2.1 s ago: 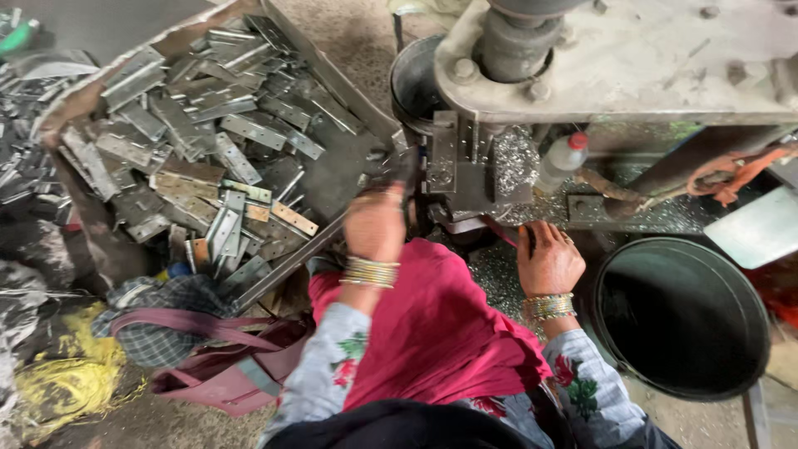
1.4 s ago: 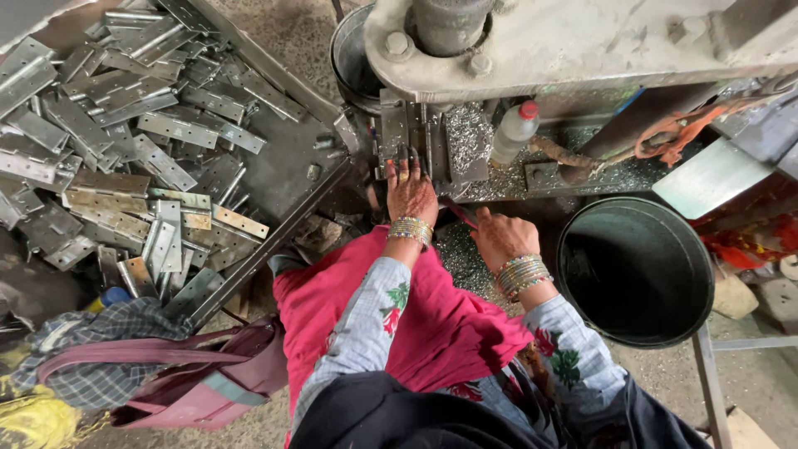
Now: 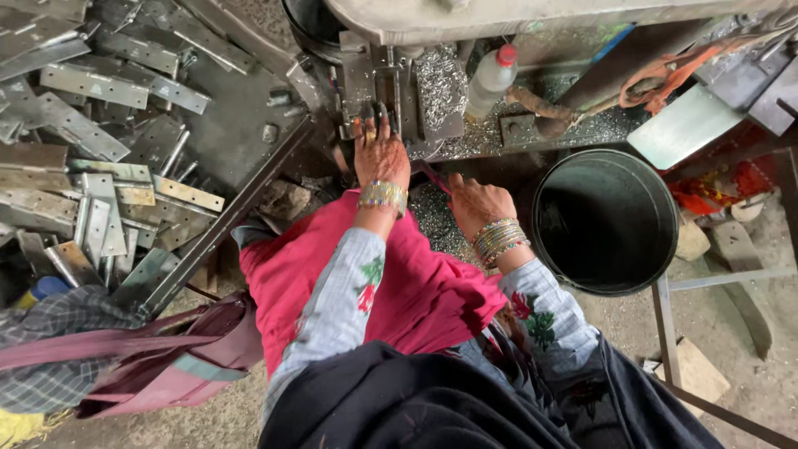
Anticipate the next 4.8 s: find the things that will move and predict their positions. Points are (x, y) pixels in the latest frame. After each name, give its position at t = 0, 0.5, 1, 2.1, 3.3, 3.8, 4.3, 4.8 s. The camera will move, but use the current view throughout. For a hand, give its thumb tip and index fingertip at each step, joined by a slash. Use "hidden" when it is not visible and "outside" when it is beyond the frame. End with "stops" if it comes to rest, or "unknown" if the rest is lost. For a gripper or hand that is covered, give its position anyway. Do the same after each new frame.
bent metal lever with red grip: (436, 181) (447, 207) (447, 209) (441, 210) (441, 191) (433, 180) (444, 211) (444, 211)
dark steel hinge: (389, 106) (390, 96) (387, 88) (383, 71) (397, 94) (395, 108) (393, 112) (388, 103)
left hand: (399, 142)/(392, 134) (396, 142)/(390, 138) (398, 125)/(391, 124) (396, 103)/(387, 102) (423, 124)/(417, 129) (404, 141)/(398, 131) (404, 149)/(399, 130) (404, 138)/(396, 138)
right hand: (450, 201)/(460, 185) (452, 226)/(463, 210) (456, 230)/(467, 215) (452, 238)/(464, 224) (457, 182)/(465, 180) (449, 182)/(461, 179) (453, 231)/(467, 219) (453, 235)/(467, 223)

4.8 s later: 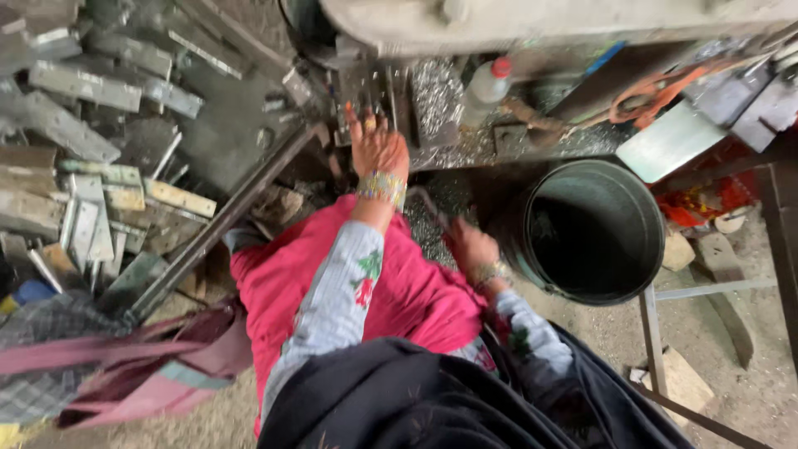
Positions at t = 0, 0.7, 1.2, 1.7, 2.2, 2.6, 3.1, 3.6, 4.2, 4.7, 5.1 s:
bent metal lever with red grip: (435, 213) (437, 222) (437, 226) (440, 226) (428, 185) (430, 192) (432, 188) (431, 187) (439, 206) (433, 213) (434, 214)
dark steel hinge: (382, 102) (389, 104) (385, 96) (391, 84) (381, 78) (381, 78) hidden hidden hidden hidden hidden
steel hinge: hidden hidden hidden hidden hidden hidden (387, 121) (383, 99) (385, 89) (380, 85) (374, 85)
left hand: (397, 138)/(388, 137) (399, 143)/(391, 145) (398, 136)/(392, 132) (402, 110)/(400, 102) (202, 192)/(193, 176) (179, 176)/(170, 179) (375, 130)/(373, 109) (393, 145)/(387, 137) (396, 130)/(386, 125) (397, 127)/(390, 117) (383, 113)/(375, 104)
right hand: (444, 238)/(458, 226) (444, 240)/(456, 233) (443, 246)/(456, 238) (445, 242)/(456, 232) (450, 172)/(455, 171) (452, 183)/(458, 181) (451, 181)/(459, 184) (443, 205)/(459, 198) (457, 235)/(466, 226) (447, 249)/(459, 236) (449, 241)/(460, 229)

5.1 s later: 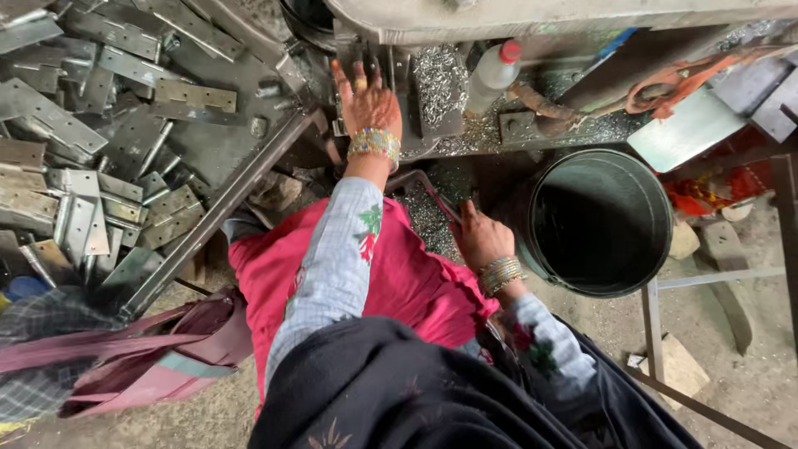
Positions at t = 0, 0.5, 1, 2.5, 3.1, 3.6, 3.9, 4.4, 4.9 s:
bent metal lever with red grip: (441, 203) (439, 193) (439, 183) (443, 216) (441, 202) (436, 191) (424, 181) stops
steel hinge: (380, 69) (383, 63) (397, 80) (389, 89) (388, 67) (383, 74) (296, 125) hidden hidden
tarnished brownish steel hinge: (196, 101) (196, 101) (196, 101) (196, 101) (196, 101) (196, 101) (196, 101) (197, 112) (369, 127)
left hand: (389, 98)/(381, 89) (396, 104)/(388, 95) (420, 110)/(422, 88) (401, 134)/(392, 127) (395, 99)/(387, 86) (397, 108)/(393, 95) (322, 141)/(307, 123) (223, 115)/(222, 125) (360, 135)/(356, 128)
right hand: (456, 231)/(468, 219) (455, 215)/(468, 200) (450, 183)/(467, 180) (453, 233)/(464, 222) (455, 235)/(468, 219) (451, 207)/(469, 191) (438, 174)/(451, 169) (438, 174)/(454, 172) (441, 181)/(459, 175)

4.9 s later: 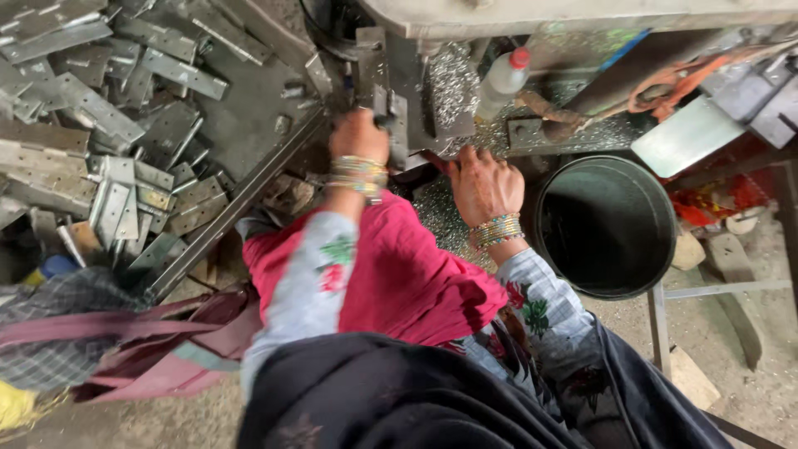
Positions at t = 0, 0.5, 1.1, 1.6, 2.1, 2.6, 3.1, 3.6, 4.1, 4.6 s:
bent metal lever with red grip: (435, 161) (450, 183) (450, 212) (451, 210) (451, 211) (451, 174) (450, 173) (446, 188) (446, 196) (447, 201)
tarnished brownish steel hinge: (384, 115) (404, 90) (400, 84) (407, 74) (407, 62) (426, 136) (412, 82) (405, 95) (400, 84) (404, 73)
left hand: (374, 127)/(370, 121) (407, 127)/(402, 113) (408, 122)/(401, 109) (413, 110)/(408, 104) (405, 91)/(398, 91) (405, 166)/(402, 149) (417, 123)/(414, 106) (409, 125)/(400, 118) (404, 132)/(396, 125) (409, 116)/(403, 110)
right hand: (450, 165)/(467, 161) (459, 197)/(476, 185) (460, 230)/(469, 214) (456, 229)/(467, 219) (455, 239)/(464, 223) (455, 177)/(468, 172) (460, 181)/(472, 179) (457, 207)/(473, 203) (461, 230)/(473, 220) (459, 231)/(471, 217)

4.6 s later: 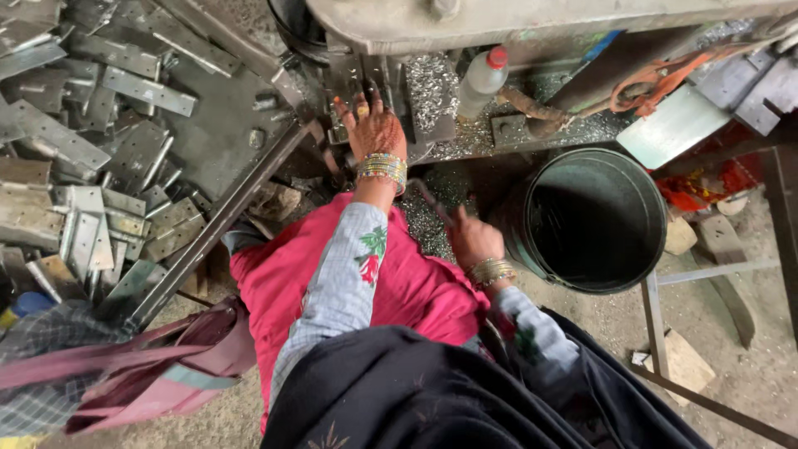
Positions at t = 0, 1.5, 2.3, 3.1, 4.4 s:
bent metal lever with red grip: (436, 207) (423, 189) (419, 179) (414, 182) (422, 177)
tarnished brownish steel hinge: (379, 85) (372, 59) stops
grey steel hinge: hidden hidden hidden (116, 220) (82, 240)
left hand: (390, 125)/(384, 118) (213, 179)/(204, 176) (152, 226)/(96, 228) (140, 231)/(123, 221) (124, 257)/(102, 233)
right hand: (450, 237)/(462, 222) (442, 197)/(451, 181) (440, 168)/(452, 169) (434, 170)/(446, 170) (434, 174)/(450, 176)

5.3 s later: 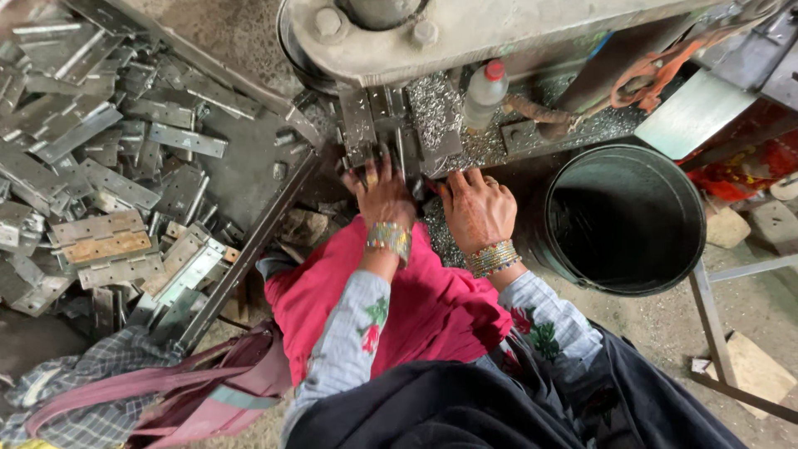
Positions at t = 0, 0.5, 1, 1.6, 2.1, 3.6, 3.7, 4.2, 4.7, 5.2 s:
bent metal lever with red grip: (433, 186) (454, 224) (451, 220) (449, 218) (447, 216) (432, 193) (430, 194) (458, 227) (456, 224) (452, 230)
grey steel hinge: (395, 152) (382, 116) (379, 114) (378, 109) (379, 101) (392, 148) (386, 139) (387, 126) (385, 117) (379, 111)
left hand: (404, 185)/(397, 163) (394, 168)/(387, 157) (393, 154)/(386, 146) (383, 139)/(377, 134) (383, 122)/(378, 116) (401, 180)/(395, 174) (397, 167)/(390, 152) (394, 162)/(390, 154) (395, 156)/(388, 145) (395, 156)/(391, 147)
right hand: (442, 186)/(454, 181) (468, 248)/(477, 235) (463, 243)/(472, 228) (465, 244)/(478, 232) (459, 240)/(472, 232) (441, 194)/(455, 186) (439, 200)/(451, 188) (469, 254)/(477, 241) (462, 248)/(471, 230) (453, 246)/(462, 235)

